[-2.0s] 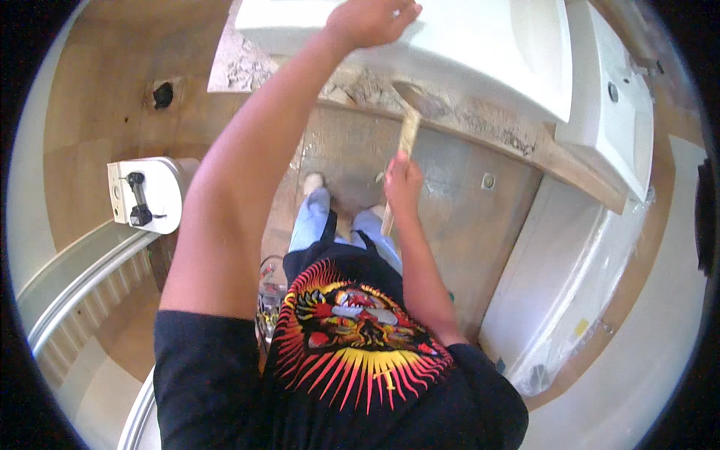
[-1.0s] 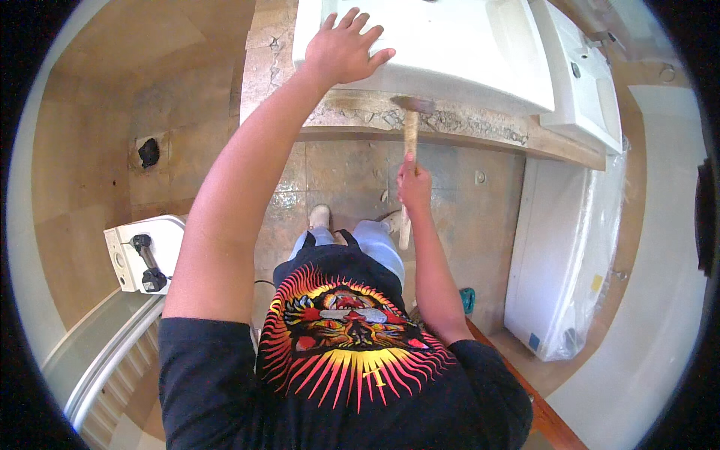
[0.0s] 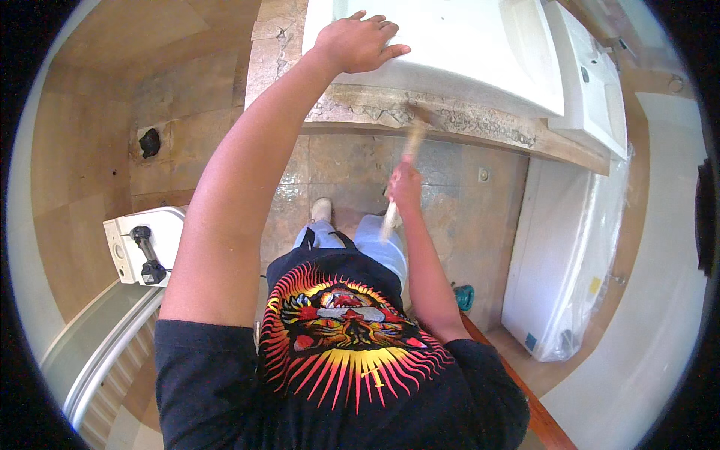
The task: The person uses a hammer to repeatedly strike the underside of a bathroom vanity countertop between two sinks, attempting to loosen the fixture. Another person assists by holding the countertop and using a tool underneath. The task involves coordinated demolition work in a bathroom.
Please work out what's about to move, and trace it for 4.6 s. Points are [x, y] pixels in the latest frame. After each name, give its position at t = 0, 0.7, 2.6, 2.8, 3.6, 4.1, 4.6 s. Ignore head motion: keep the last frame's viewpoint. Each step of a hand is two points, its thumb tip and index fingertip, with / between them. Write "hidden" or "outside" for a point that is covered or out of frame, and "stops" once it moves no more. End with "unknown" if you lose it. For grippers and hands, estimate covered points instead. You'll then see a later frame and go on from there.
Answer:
wooden-handled hammer: [408, 161] [415, 151] [412, 162] [434, 156] [403, 147] [401, 164] [400, 162]
left hand: [404, 49]/[391, 23] [397, 40]/[386, 26] [400, 46]/[394, 39] [397, 46]/[391, 39] [395, 32]/[387, 31] [393, 26]/[393, 29] [396, 24]/[391, 28]
right hand: [413, 157]/[399, 174] [409, 151]/[397, 171] [410, 156]/[408, 173] [426, 153]/[417, 172] [395, 149]/[390, 165] [398, 159]/[395, 174] [396, 155]/[393, 175]

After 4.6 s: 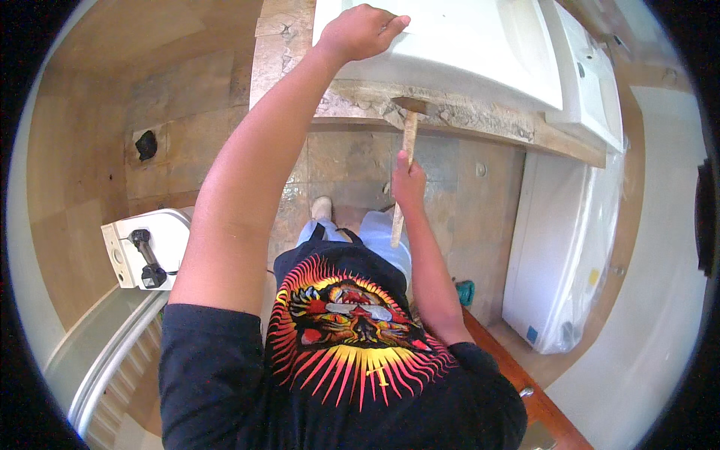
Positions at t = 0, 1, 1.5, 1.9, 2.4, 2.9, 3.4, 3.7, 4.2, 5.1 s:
wooden-handled hammer: [406, 157] [407, 143] [397, 145] [383, 147] [395, 141] [389, 141] [394, 140] [397, 135] [373, 139] [361, 147]
left hand: [406, 22]/[399, 25] [404, 18]/[397, 23] [398, 20]/[392, 24] [364, 26]/[361, 24] [365, 23]/[357, 26] [360, 14]/[362, 23] [359, 13]/[363, 25] [361, 12]/[367, 22] [362, 14]/[373, 11] [355, 7]/outside
right hand: [403, 150]/[399, 170] [398, 140]/[394, 159] [389, 141]/[389, 161] [375, 146]/[378, 160] [379, 145]/[383, 156] [380, 135]/[384, 154] [378, 143]/[378, 156] [377, 143]/[376, 159] [362, 140]/[368, 156] [350, 143]/[359, 158]

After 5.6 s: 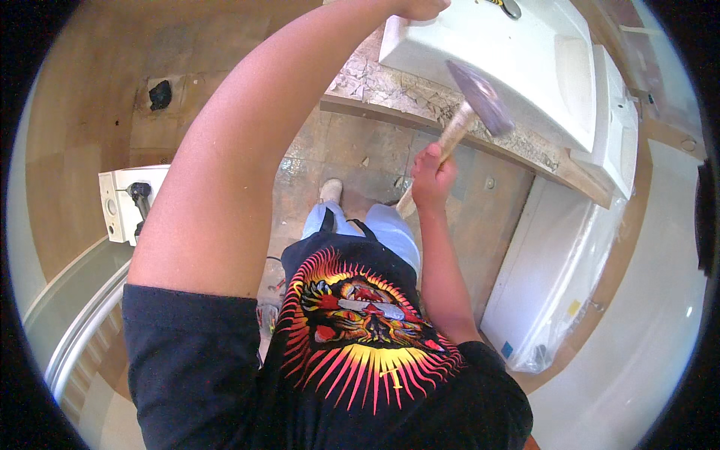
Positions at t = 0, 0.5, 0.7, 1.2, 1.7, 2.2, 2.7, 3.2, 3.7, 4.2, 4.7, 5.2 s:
wooden-handled hammer: [448, 139] [405, 136] [411, 141] [416, 136] [420, 205] [451, 261] [460, 288] [507, 249] [515, 241] [523, 248] [526, 250] [532, 250]
right hand: [419, 146]/[411, 159] [396, 135]/[397, 152] [395, 137]/[397, 153] [403, 140]/[404, 158] [412, 213]/[420, 216] [443, 269]/[442, 271] [454, 293]/[453, 296] [503, 258]/[500, 261] [515, 250]/[512, 254] [522, 256]/[520, 260] [523, 256]/[520, 263] [527, 250]/[528, 257]

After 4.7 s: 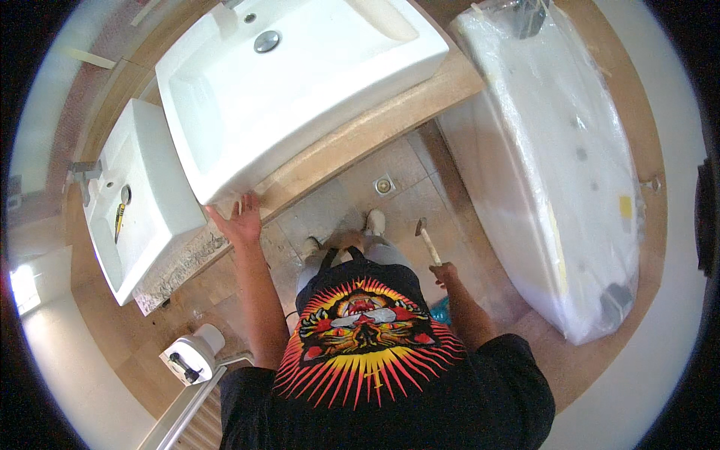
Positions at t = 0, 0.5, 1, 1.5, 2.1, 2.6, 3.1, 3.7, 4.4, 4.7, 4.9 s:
wooden-handled hammer: [434, 254] [434, 253] [426, 251] [430, 223] [392, 274] [292, 258] [283, 251] [279, 253] [293, 252] [295, 254] [281, 255]
left hand: [208, 207]/[240, 202] [211, 203]/[250, 194] [208, 204]/[248, 193] [219, 249]/[233, 236] [220, 270]/[229, 274] [200, 222]/[190, 203] [222, 208]/[225, 185] [204, 211]/[219, 189] [222, 204]/[230, 182] [224, 209]/[230, 187] [214, 204]/[224, 186]
right hand: [429, 267]/[435, 274] [423, 259]/[433, 265] [414, 246]/[418, 252] [421, 225]/[424, 229] [385, 283]/[397, 287] [280, 263]/[299, 266] [269, 250]/[287, 255] [266, 254]/[287, 258] [280, 252]/[293, 260] [280, 251]/[297, 258] [267, 252]/[286, 259]

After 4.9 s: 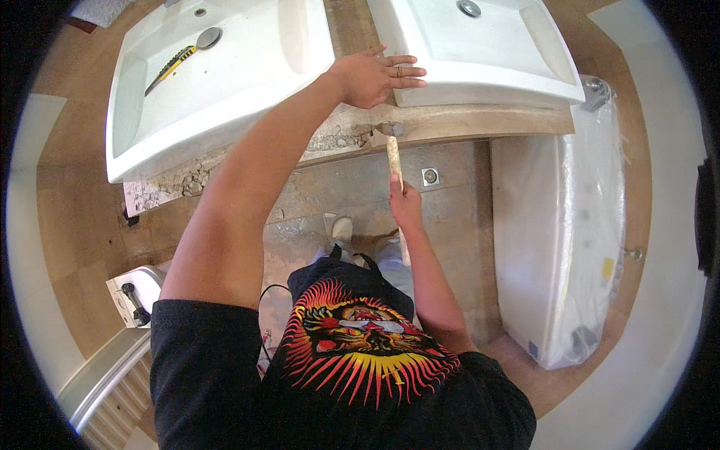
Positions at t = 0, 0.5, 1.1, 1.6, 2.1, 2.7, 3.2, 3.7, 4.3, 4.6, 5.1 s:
wooden-handled hammer: [397, 186] [397, 184] [404, 179] [405, 173] [403, 182] [406, 176] [399, 169] [407, 180] [422, 185] [404, 185] [414, 212]
left hand: [382, 93]/[422, 82] [387, 90]/[423, 82] [376, 77]/[419, 59] unknown
right hand: [392, 176]/[391, 194] [391, 174]/[391, 193] [402, 176]/[398, 195] [404, 169]/[397, 194] [400, 183]/[398, 195] [400, 174]/[402, 188] [394, 170]/[399, 188] [401, 173]/[404, 192] [417, 183]/[413, 202] [399, 178]/[403, 193] [396, 208]/[403, 222]

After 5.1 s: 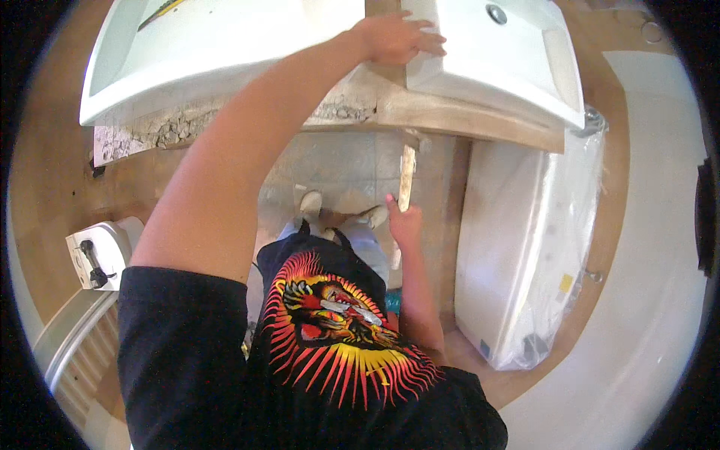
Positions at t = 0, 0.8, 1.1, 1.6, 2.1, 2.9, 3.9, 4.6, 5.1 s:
wooden-handled hammer: [404, 197] [397, 171] [393, 170] [402, 171] [399, 169] [405, 164] [426, 165] [418, 160] [426, 159]
left hand: [404, 38]/[439, 42] [414, 43]/[440, 46] [416, 48]/[438, 46] [411, 44]/[446, 48] [410, 41]/[436, 33] [413, 40]/[436, 29] [414, 39]/[437, 29] [414, 35]/[427, 32] [410, 34]/[431, 28]
right hand: [387, 190]/[390, 206] [393, 197]/[388, 214] [390, 192]/[384, 211] [396, 191]/[389, 209] [397, 193]/[391, 211] [402, 187]/[391, 207] [405, 187]/[394, 209] [414, 184]/[401, 203] [416, 189]/[402, 210]

